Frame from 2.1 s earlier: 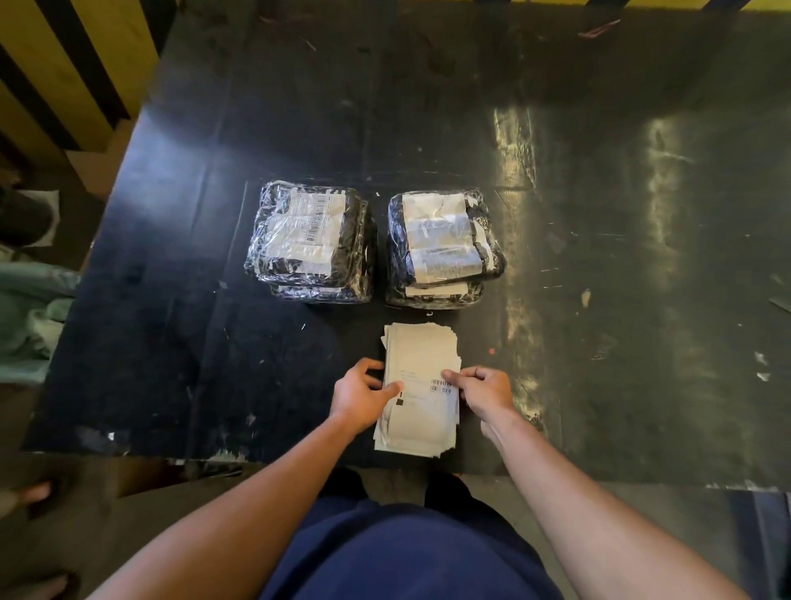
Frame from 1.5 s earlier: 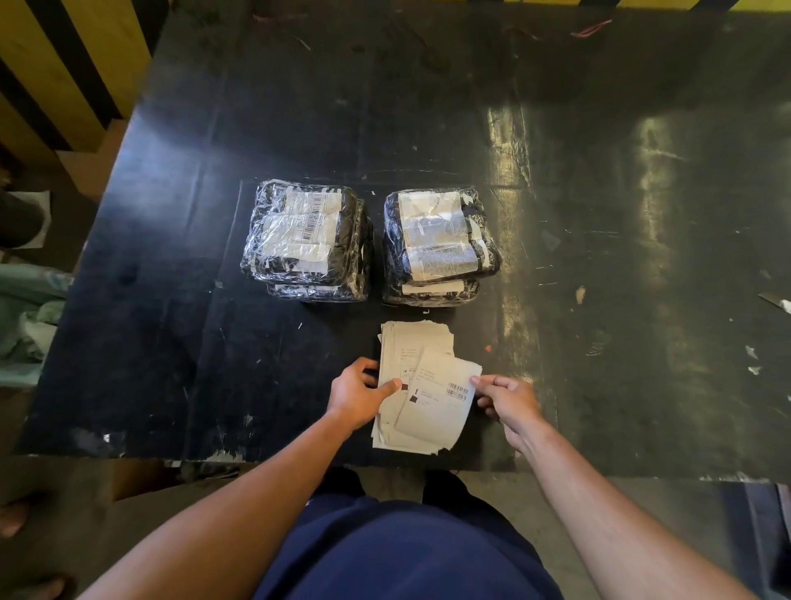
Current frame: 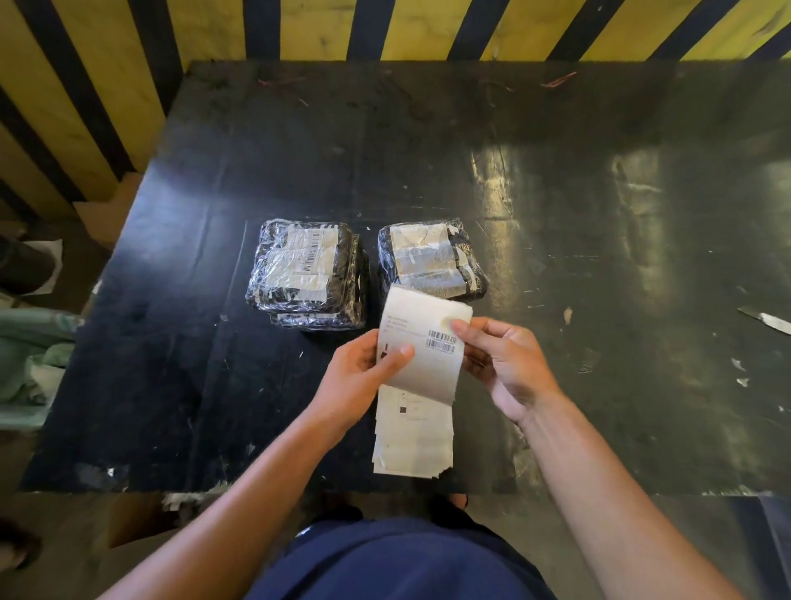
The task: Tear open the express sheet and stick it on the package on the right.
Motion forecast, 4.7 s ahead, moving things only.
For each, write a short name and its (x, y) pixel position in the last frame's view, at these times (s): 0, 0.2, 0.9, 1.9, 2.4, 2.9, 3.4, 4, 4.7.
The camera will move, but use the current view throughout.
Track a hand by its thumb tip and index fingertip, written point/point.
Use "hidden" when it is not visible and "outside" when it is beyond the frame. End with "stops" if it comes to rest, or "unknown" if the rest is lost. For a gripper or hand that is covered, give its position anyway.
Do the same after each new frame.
white shipping label with QR code: (420, 345) (411, 340) (500, 312) (437, 331) (439, 342) (417, 323) (414, 320) (454, 372) (416, 330)
white shipping label with black marks: hidden hidden (411, 346) (407, 392) (422, 427) stops
left hand: (406, 344)/(411, 335) (399, 333)/(404, 326) (384, 341)/(387, 346) (394, 398)/(371, 382) (391, 370)/(393, 377) (415, 334)/(407, 306) (413, 330)/(404, 301) (451, 339)/(446, 329) (381, 326)/(388, 333)
right hand: (449, 329)/(450, 329) (442, 317)/(445, 312) (502, 303)/(491, 309) (457, 331)/(465, 326) (457, 345)/(467, 342) (488, 312)/(465, 318) (468, 339)/(466, 338) (454, 337)/(453, 343) (471, 336)/(468, 348)

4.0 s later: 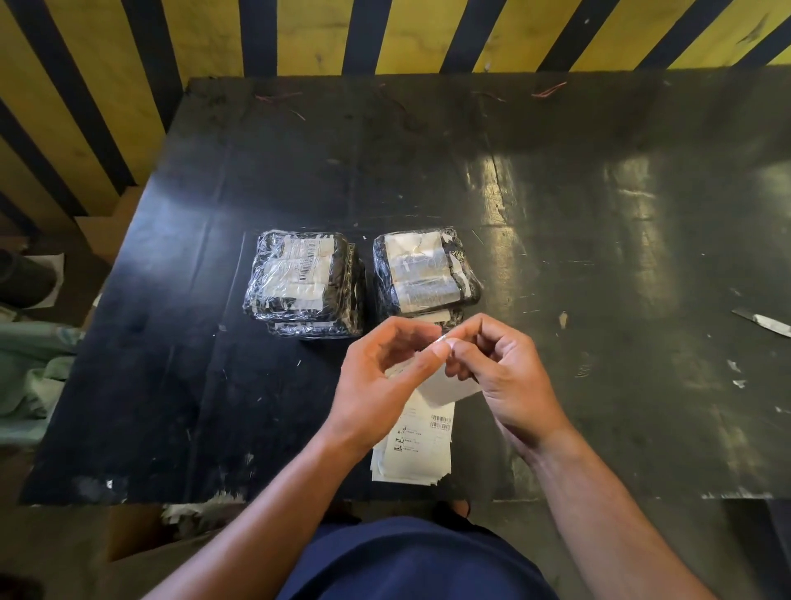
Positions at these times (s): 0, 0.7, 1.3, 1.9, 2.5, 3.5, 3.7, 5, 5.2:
white shipping label with QR code: (445, 377) (409, 337) (378, 346) (369, 347) (406, 347) (427, 307) (426, 306) (427, 266) (427, 267)
white label backing paper: hidden (469, 311) (490, 361) (527, 365) hidden (532, 407) stops
left hand: (442, 345)/(438, 335) (375, 333)/(381, 339) (320, 327)/(330, 330) (322, 328)/(333, 330) (359, 330)/(368, 338) (393, 326)/(400, 324) (395, 314)/(396, 310) (399, 258)/(396, 261) (399, 258)/(395, 263)
right hand: (446, 342)/(445, 349) (464, 342)/(460, 353) (546, 363)/(543, 362) (529, 383)/(535, 390) (505, 357)/(501, 365) (459, 296)/(468, 305) (459, 299)/(470, 302) (449, 256)/(451, 254) (451, 258)/(451, 256)

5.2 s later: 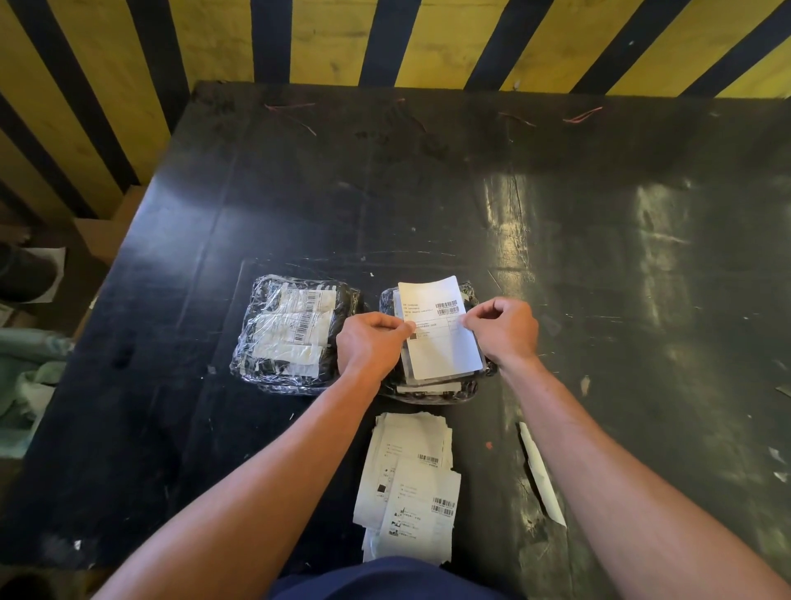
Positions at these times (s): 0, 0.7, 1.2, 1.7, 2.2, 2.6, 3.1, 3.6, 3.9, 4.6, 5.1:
left hand: (408, 320)/(403, 326) (415, 343)/(415, 324) (423, 363)/(417, 320) (423, 363)/(416, 321) (424, 366)/(417, 321) (423, 365)/(416, 321) (422, 368)/(416, 323) (445, 423)/(450, 363) (429, 424)/(426, 362) (447, 374)/(444, 319) (443, 354)/(434, 314)
right hand: (466, 322)/(467, 322) (448, 335)/(449, 321) (437, 311)/(430, 278) (451, 342)/(440, 306) (444, 370)/(434, 327) (450, 379)/(440, 336) (453, 408)/(450, 351) (464, 399)/(463, 340) stops

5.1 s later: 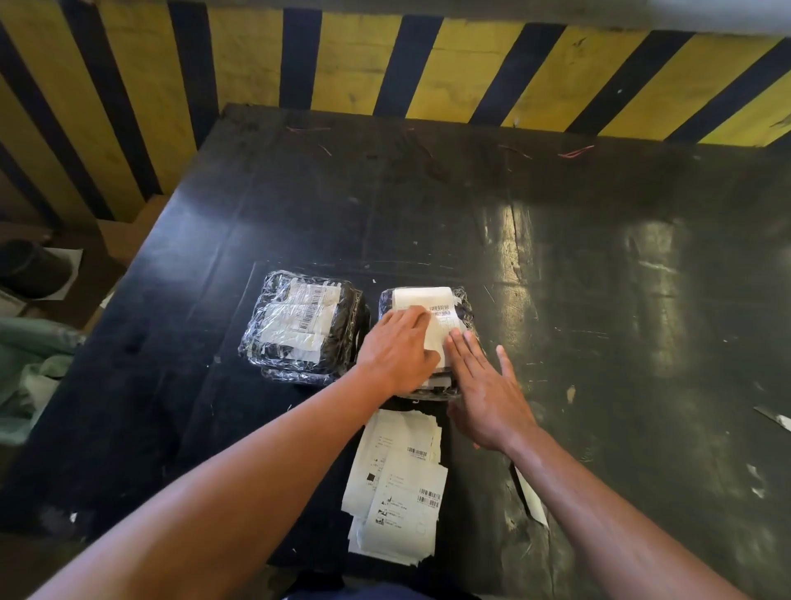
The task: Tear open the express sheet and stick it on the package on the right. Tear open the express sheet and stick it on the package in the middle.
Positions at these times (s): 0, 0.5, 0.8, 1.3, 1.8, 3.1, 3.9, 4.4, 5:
white shipping label with QR code: (428, 325) (428, 325) (428, 325) (422, 323) (531, 334) (584, 381) stops
white shipping label with black marks: (405, 506) (405, 506) (405, 506) (405, 506) (405, 506) (405, 506) (434, 502) (413, 431) (379, 385)
black plastic-wrapped package: (428, 330) (428, 330) (428, 330) (423, 327) (527, 335) (579, 383) stops
left hand: (436, 346)/(430, 311) (436, 327)/(430, 283) (409, 323)/(378, 282) (392, 336)/(368, 322) (500, 353)/(479, 323) (365, 446)/(360, 429) (376, 475)/(356, 467) (400, 442)/(400, 418) (367, 391)/(365, 364)
right hand: (455, 392)/(454, 331) (449, 387)/(455, 330) (440, 384)/(450, 328) (456, 332)/(468, 346) (562, 358)/(567, 361) (470, 465)/(474, 461) (454, 489)/(455, 497) (447, 396)/(440, 401) (432, 418)/(430, 417)

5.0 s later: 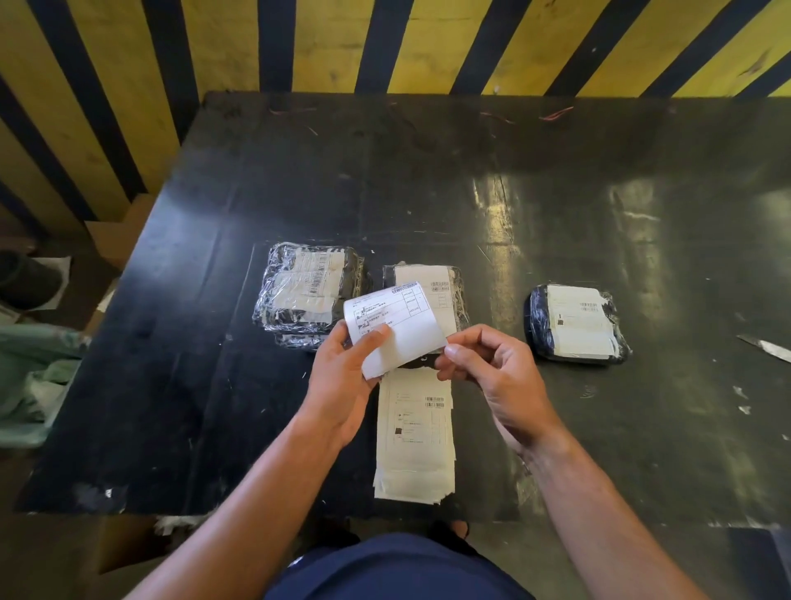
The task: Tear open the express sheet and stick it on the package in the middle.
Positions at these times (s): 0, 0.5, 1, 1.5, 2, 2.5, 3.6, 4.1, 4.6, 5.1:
white shipping label with black marks: (394, 328) (432, 344) (432, 386) (382, 343) (352, 332) (364, 353) (408, 366) (428, 342) (425, 311) (428, 336)
white label backing paper: hidden hidden hidden (433, 344) (490, 364) (512, 429) (497, 436) stops
left hand: (384, 333)/(379, 311) (406, 338)/(383, 317) (408, 344)/(413, 347) (335, 332)/(343, 334) (288, 318)/(298, 317) (316, 332)/(328, 332) (420, 391)/(419, 390) (387, 355)/(393, 352) (395, 330)/(390, 329) (397, 333)/(393, 334)
right hand: (448, 347)/(445, 347) (446, 340)/(441, 346) (425, 350)/(425, 357) (465, 361)/(462, 369) (548, 372)/(550, 372) (518, 417)/(525, 425) (430, 360)/(435, 366) (446, 330)/(453, 337) (461, 316)/(469, 313) (451, 315)/(462, 337)

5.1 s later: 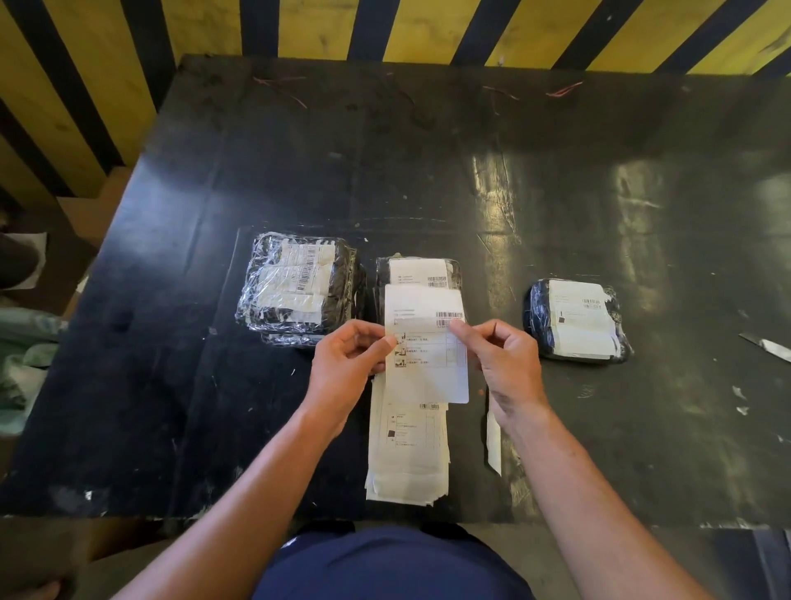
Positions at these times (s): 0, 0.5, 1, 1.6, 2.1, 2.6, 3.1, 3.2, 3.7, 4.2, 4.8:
white shipping label with black marks: (425, 344) (419, 340) (425, 322) (425, 303) (424, 294) stops
left hand: (391, 339)/(386, 339) (388, 320)/(383, 336) (392, 312)/(391, 317) (397, 301)/(393, 305) (398, 286)/(391, 284) (398, 291)/(390, 288) (400, 293)/(390, 290) (400, 293)/(389, 290) (413, 332)/(407, 296) (413, 326)/(407, 286) (413, 331)/(406, 289)
right hand: (450, 322)/(462, 345) (448, 320)/(463, 346) (452, 321)/(459, 324) (450, 294)/(457, 302) (444, 287)/(448, 290) (441, 291)/(446, 294) (440, 291)/(447, 294) (440, 290)/(454, 291) (423, 312)/(421, 288) (445, 282)/(446, 254) (453, 307)/(450, 277)

